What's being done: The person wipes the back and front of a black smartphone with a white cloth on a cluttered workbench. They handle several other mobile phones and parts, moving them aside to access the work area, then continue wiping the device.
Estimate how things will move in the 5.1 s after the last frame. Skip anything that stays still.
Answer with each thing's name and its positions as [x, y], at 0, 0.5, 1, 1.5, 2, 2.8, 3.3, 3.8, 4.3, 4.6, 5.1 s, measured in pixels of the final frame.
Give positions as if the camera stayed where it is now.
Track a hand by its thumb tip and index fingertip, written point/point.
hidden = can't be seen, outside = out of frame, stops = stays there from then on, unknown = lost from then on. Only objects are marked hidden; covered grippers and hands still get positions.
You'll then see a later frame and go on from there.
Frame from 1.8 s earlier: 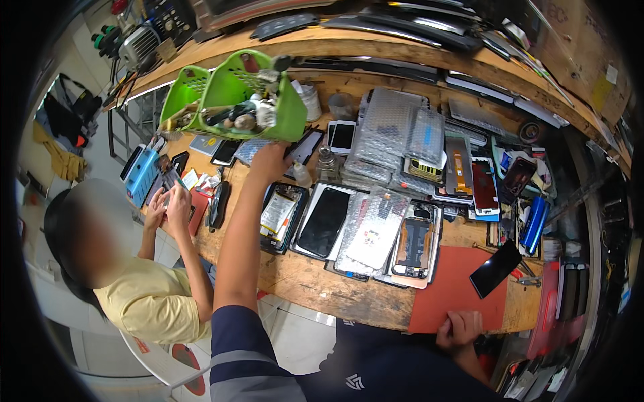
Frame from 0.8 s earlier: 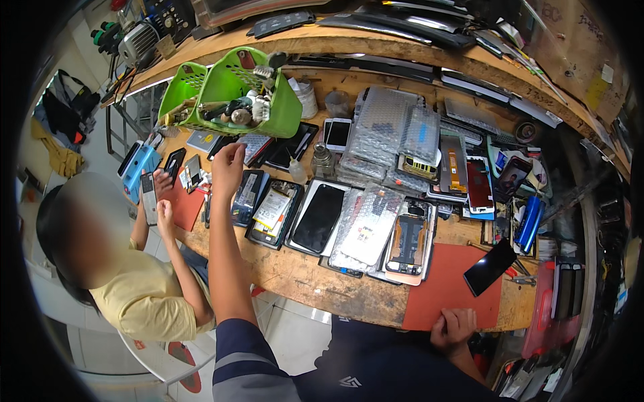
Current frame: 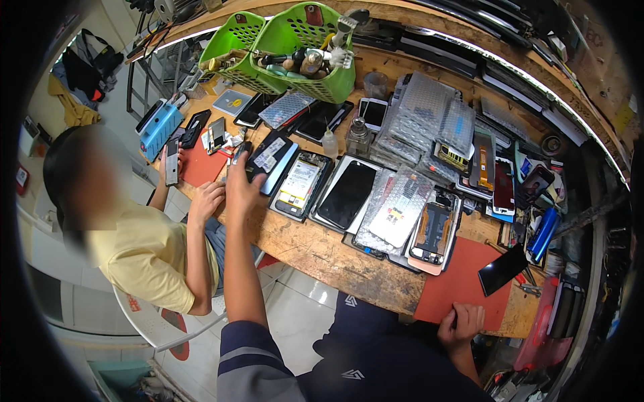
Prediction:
opened phone with white and yellow battery: [301, 184] [301, 184] [301, 184] [301, 184] [304, 183] [282, 172] [312, 187] [319, 189] [323, 184] stops
black phone stacked on white panel: [346, 194] [346, 194] [346, 194] [346, 194] [346, 194] [346, 194] [346, 194] [346, 194] [341, 186] [332, 178] [331, 178]
left hand: [259, 174]/[243, 152] [277, 185]/[255, 160] [256, 172]/[242, 153] [297, 209]/[283, 184] [301, 191]/[277, 165] [274, 174]/[268, 165] [291, 189]/[282, 186] [319, 210]/[312, 201] [327, 208]/[324, 189] [312, 201]/[310, 185] [309, 196]/[306, 181]

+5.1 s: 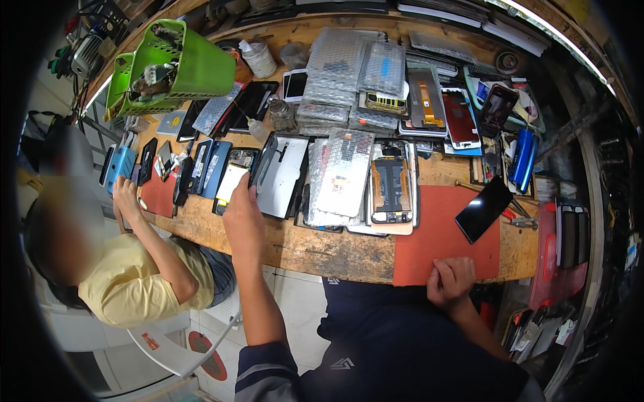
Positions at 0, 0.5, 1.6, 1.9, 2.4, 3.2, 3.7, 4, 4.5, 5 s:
black phone stacked on white panel: [265, 165] [259, 162] [280, 177] [266, 175] [227, 171] [218, 170] stops
opened blue phone with exposed circuit board: hidden hidden hidden hidden [280, 176] [282, 165] [277, 166] [268, 164] [272, 169] [267, 164]
left hand: [252, 189]/[245, 176] [250, 187]/[240, 171] [289, 206]/[265, 178] [280, 207]/[257, 181] [237, 192]/[213, 174] [280, 209]/[265, 164] [272, 208]/[262, 165] [260, 194]/[252, 168] [272, 199]/[261, 181] [254, 199]/[258, 177]

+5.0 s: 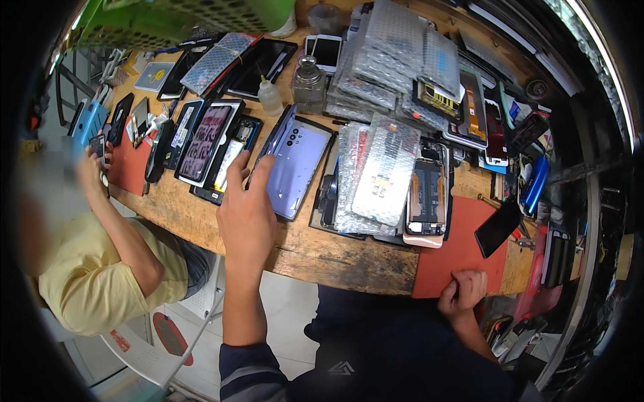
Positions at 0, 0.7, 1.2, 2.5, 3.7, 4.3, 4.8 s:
opened blue phone with exposed circuit board: [277, 143] [256, 143] [268, 145] [277, 149] stops
bunch of bubble-wrapped screens: [380, 174] [380, 174] [380, 174] [380, 174] [390, 138] [382, 172] [353, 173]
left hand: [254, 186]/[264, 158] [260, 209]/[251, 169] [270, 211]/[270, 165] [313, 227]/[314, 205] [347, 226]/[323, 204] [328, 209]/[330, 191] [301, 207]/[297, 192]
right hand: [454, 282]/[455, 273] [438, 287]/[442, 277] [441, 287]/[444, 279] [446, 277]/[451, 265] [405, 167]/[405, 136] [391, 209]/[384, 190] [378, 228]/[351, 208]

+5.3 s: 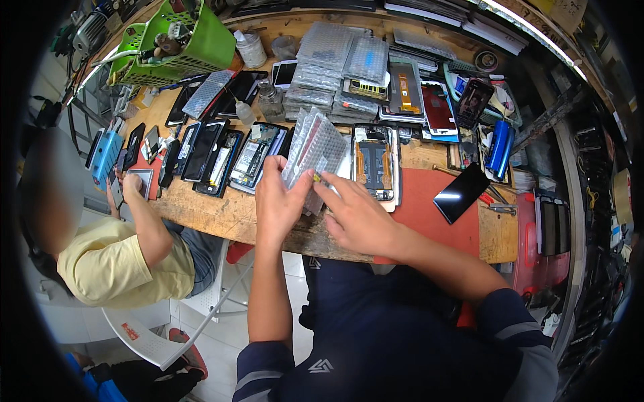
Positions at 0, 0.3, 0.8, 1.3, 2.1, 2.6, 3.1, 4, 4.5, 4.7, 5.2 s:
bunch of bubble-wrapped screens: [316, 152] [395, 150] [438, 221] [447, 218] [444, 218] stops
black screen stacked on white backing: hidden [298, 164] [303, 163] [306, 162] [255, 145] stops
black screen with blue label: [310, 171] [310, 171] [310, 171] [310, 171] [310, 171] [309, 157] [308, 140] [301, 142] [305, 150] [307, 153] [306, 155]
left hand: [310, 170]/[285, 167] [375, 171]/[361, 165] [297, 183]/[282, 160] [296, 184]/[285, 164] [281, 197]/[275, 168] [291, 196]/[308, 167] [275, 174]/[300, 167] [275, 165]/[286, 154] [293, 194]/[305, 178] [290, 194]/[292, 183] [328, 210]/[319, 197]
right hand: [327, 217]/[321, 182] [412, 184]/[394, 162] [441, 242]/[434, 226] [452, 232]/[442, 215] [448, 231]/[441, 217] [448, 232]/[439, 218] [446, 231]/[436, 216] stops

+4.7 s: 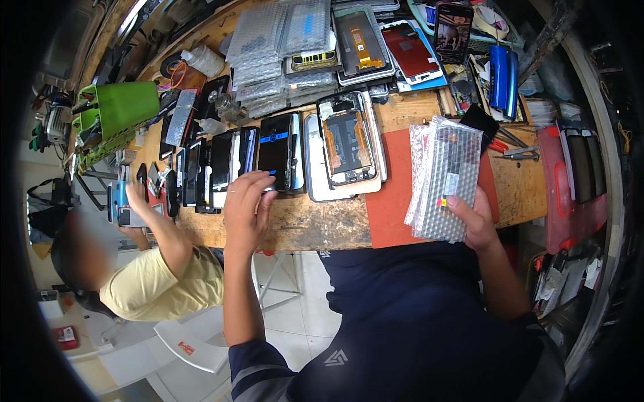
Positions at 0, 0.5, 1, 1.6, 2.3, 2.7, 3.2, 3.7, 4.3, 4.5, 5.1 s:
bunch of bubble-wrapped screens: [446, 180] [445, 178] [449, 172] [457, 168] [425, 180] [420, 181] [366, 185] [380, 184] [343, 66] [312, 10] [302, 20]
stack of phone frames with orange flex cables: [347, 140] [347, 140] [347, 138] [248, 160] [262, 155] [268, 151] stops
left hand: [275, 194]/[271, 183] [315, 201]/[302, 189] [341, 148]/[334, 141] [232, 168]/[238, 162] [252, 163]/[248, 157] [248, 173]/[241, 163] [353, 203]/[340, 182] [354, 197]/[350, 181] [323, 208]/[317, 194] [320, 212]/[320, 207] [324, 214]/[326, 207]
right hand: [451, 199]/[440, 181] [449, 197]/[440, 179] [447, 190]/[445, 164] [462, 179]/[454, 157] [430, 198]/[427, 168] [425, 202]/[422, 174] [391, 202]/[391, 182] [399, 182]/[396, 168] [362, 80]/[360, 48] [319, 7]/outside [372, 18]/[372, 16]

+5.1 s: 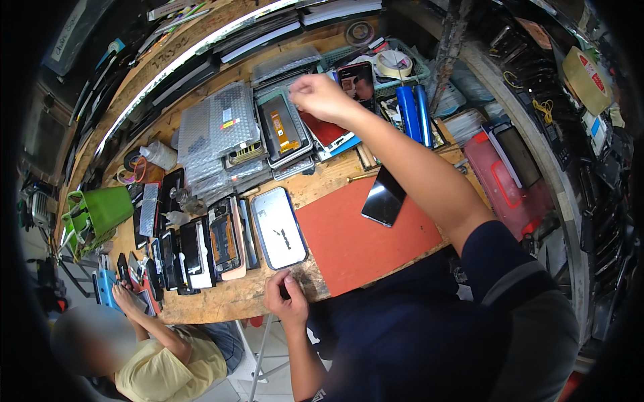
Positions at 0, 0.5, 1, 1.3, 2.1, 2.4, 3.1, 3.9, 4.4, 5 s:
gray screen assembly with orange ribbon: [281, 126] [281, 126] [278, 111] [275, 110] [274, 112] stops
red-backed white screen with blue film: [325, 129] [327, 120] [324, 120] [319, 123] [321, 119] [314, 118] [312, 111] [309, 105] stops
left hand: [287, 277]/[286, 272] [296, 160]/[300, 132] [283, 150]/[288, 129] [295, 162]/[292, 131] [301, 162]/[300, 132] [316, 167]/[303, 134] [313, 156]/[312, 150] [314, 157]/[312, 155] stops
right hand: [288, 98]/[289, 95] [341, 151]/[343, 145] [340, 145]/[347, 130] [330, 144]/[344, 128] [342, 131]/[342, 118] [330, 144]/[321, 123] [333, 140]/[319, 121] [320, 131]/[305, 122] [330, 134]/[304, 120] [318, 134]/[299, 121]

